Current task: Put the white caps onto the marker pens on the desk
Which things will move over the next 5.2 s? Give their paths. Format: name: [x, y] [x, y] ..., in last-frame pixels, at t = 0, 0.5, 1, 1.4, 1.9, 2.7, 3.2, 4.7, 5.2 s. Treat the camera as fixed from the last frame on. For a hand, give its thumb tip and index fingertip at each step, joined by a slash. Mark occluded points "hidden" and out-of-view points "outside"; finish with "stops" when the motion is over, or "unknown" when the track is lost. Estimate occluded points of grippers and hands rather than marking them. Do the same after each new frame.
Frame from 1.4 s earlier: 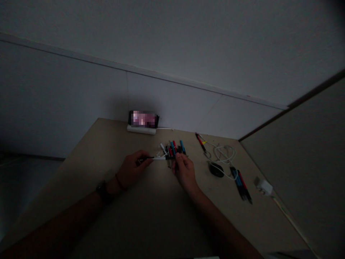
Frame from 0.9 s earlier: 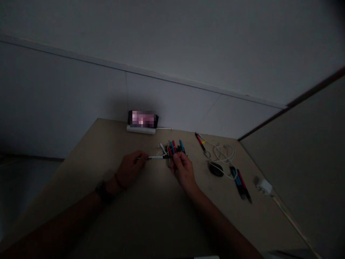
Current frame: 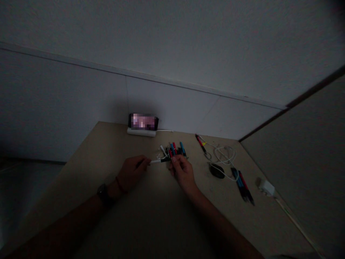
black pen grip section: [166, 160] [165, 160] [165, 161] [165, 163] [160, 153] [161, 153] [161, 154] [165, 161] [168, 159]
left hand: [150, 159]/[148, 168] [154, 165]/[150, 164] [154, 163]/[150, 166] [151, 162]/[150, 170] [148, 158]/[147, 164] [149, 157]/[148, 164] [149, 158]/[148, 163] [154, 165]/[152, 164] [154, 164]/[150, 162]
right hand: [172, 158]/[171, 165] [171, 158]/[170, 165] [174, 157]/[172, 171] [172, 158]/[173, 173] [176, 155]/[174, 164] [163, 165]/[164, 165] [161, 169]/[159, 170] [169, 157]/[167, 164] [172, 155]/[170, 161]

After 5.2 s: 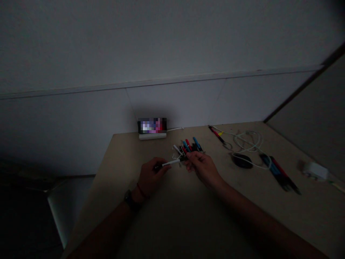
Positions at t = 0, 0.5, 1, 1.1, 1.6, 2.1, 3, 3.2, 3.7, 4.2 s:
white pen barrel: [170, 163] [170, 163] [179, 151] [171, 163] [170, 163] [169, 169] [172, 172] [172, 172] [172, 174] [170, 175]
black pen grip section: [184, 158] [184, 160] [190, 155] [183, 158] [183, 160] [179, 167] [181, 169] [180, 168] [183, 169] [185, 169]
black pen clicker top: [158, 167] [158, 167] [170, 148] [158, 166] [157, 167] [159, 172] hidden hidden hidden hidden
left hand: [170, 165]/[167, 164] [170, 167]/[165, 161] [172, 169]/[167, 161] [171, 168]/[165, 158] [169, 166]/[166, 164] [173, 172]/[170, 168] [175, 172]/[176, 179] [174, 168]/[175, 183] [179, 178]/[176, 175] [175, 172]/[178, 178]
right hand: [187, 154]/[186, 159] [185, 154]/[185, 164] [190, 151]/[189, 158] [187, 154]/[186, 159] [185, 155]/[185, 167] [179, 162]/[184, 176] [180, 164]/[185, 176] [180, 167]/[184, 175] [177, 168]/[186, 177] [176, 171]/[184, 177]

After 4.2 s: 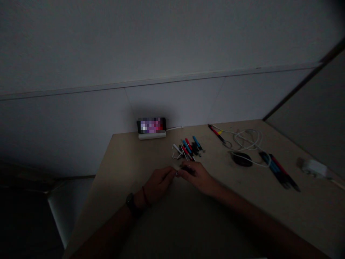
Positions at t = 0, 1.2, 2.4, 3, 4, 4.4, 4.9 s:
white pen barrel: [170, 175] [169, 174] [168, 173] [165, 174] [163, 171] stops
black pen grip section: [186, 169] [184, 169] [182, 168] [192, 156] [202, 145] [210, 143] [204, 145]
left hand: [176, 172]/[179, 178] [176, 175]/[175, 177] [176, 174]/[176, 177] [174, 172]/[173, 177] [170, 168]/[170, 173] stops
right hand: [176, 171]/[184, 177] [178, 173]/[179, 169] [177, 169]/[178, 171] [187, 156]/[186, 157] [198, 145]/[195, 142] [207, 142]/[204, 140] [201, 143]/[200, 142]

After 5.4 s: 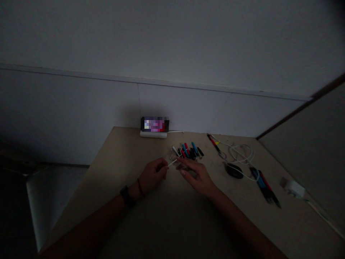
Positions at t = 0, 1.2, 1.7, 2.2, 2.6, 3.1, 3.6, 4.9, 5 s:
white pen barrel: [161, 168] [161, 169] [162, 170] [161, 169] [161, 167] [159, 163] [171, 161] stops
thin white ink refill: [172, 163] [172, 163] [173, 163] [180, 153] [184, 158] hidden hidden hidden hidden
black pen clicker top: hidden hidden hidden hidden hidden [159, 171] [182, 166] [183, 161] [183, 161]
left hand: [168, 167]/[167, 171] [169, 168]/[168, 172] [171, 169]/[169, 174] [170, 169]/[169, 172] [171, 166]/[168, 168] [164, 156]/[163, 156] [167, 158]/[162, 157] [168, 161]/[164, 160] [168, 161]/[164, 160]
right hand: [181, 171]/[175, 159] [180, 170]/[174, 163] [180, 169]/[174, 160] [189, 156]/[188, 149] [189, 156]/[186, 151] [188, 157]/[184, 156] [178, 169]/[176, 169] [185, 164]/[184, 153] [184, 163]/[183, 157]

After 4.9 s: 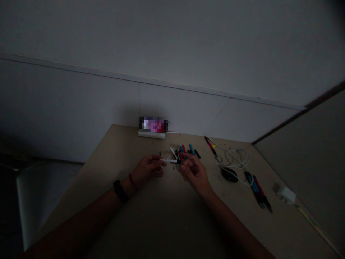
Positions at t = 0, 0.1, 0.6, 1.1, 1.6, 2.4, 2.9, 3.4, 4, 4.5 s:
white pen barrel: [170, 161] [170, 161] [171, 162] [172, 164] [186, 154] [184, 153] [180, 156] stops
black pen clicker top: [180, 162] [180, 162] [181, 162] [183, 161] [196, 153] [201, 160] [198, 160] [199, 160] [202, 159] hidden
left hand: [165, 162]/[161, 160] [165, 162]/[161, 161] [167, 164]/[163, 163] [168, 169]/[169, 166] [161, 168]/[161, 159] [165, 167]/[163, 157] [164, 169]/[163, 158] [161, 163]/[162, 158] [168, 184]/[160, 162] [173, 177]/[170, 158]
right hand: [182, 166]/[181, 155] [181, 165]/[180, 159] [179, 164]/[176, 160] [182, 162]/[180, 158] [194, 152]/[195, 153] [191, 153]/[191, 155] [188, 155]/[189, 158] [189, 155]/[189, 157] [193, 154]/[192, 156] [202, 152]/[201, 150]

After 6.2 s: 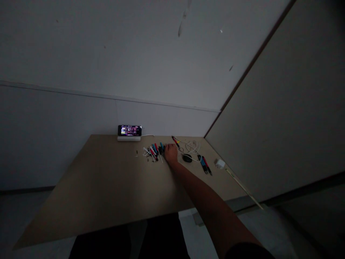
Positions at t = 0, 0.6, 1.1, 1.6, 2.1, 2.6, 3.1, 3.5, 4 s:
red and black pen: [176, 142] [176, 142] [175, 141] [171, 138] [130, 148] [131, 146] [129, 149] [128, 150] [131, 149]
right hand: [167, 146]/[166, 147] [166, 145]/[166, 146] [176, 144]/[177, 143] [175, 143]/[175, 143] [139, 149]/[139, 152] [140, 150]/[135, 161] [142, 150]/[138, 160] [139, 153]/[136, 159] [140, 151]/[138, 157]

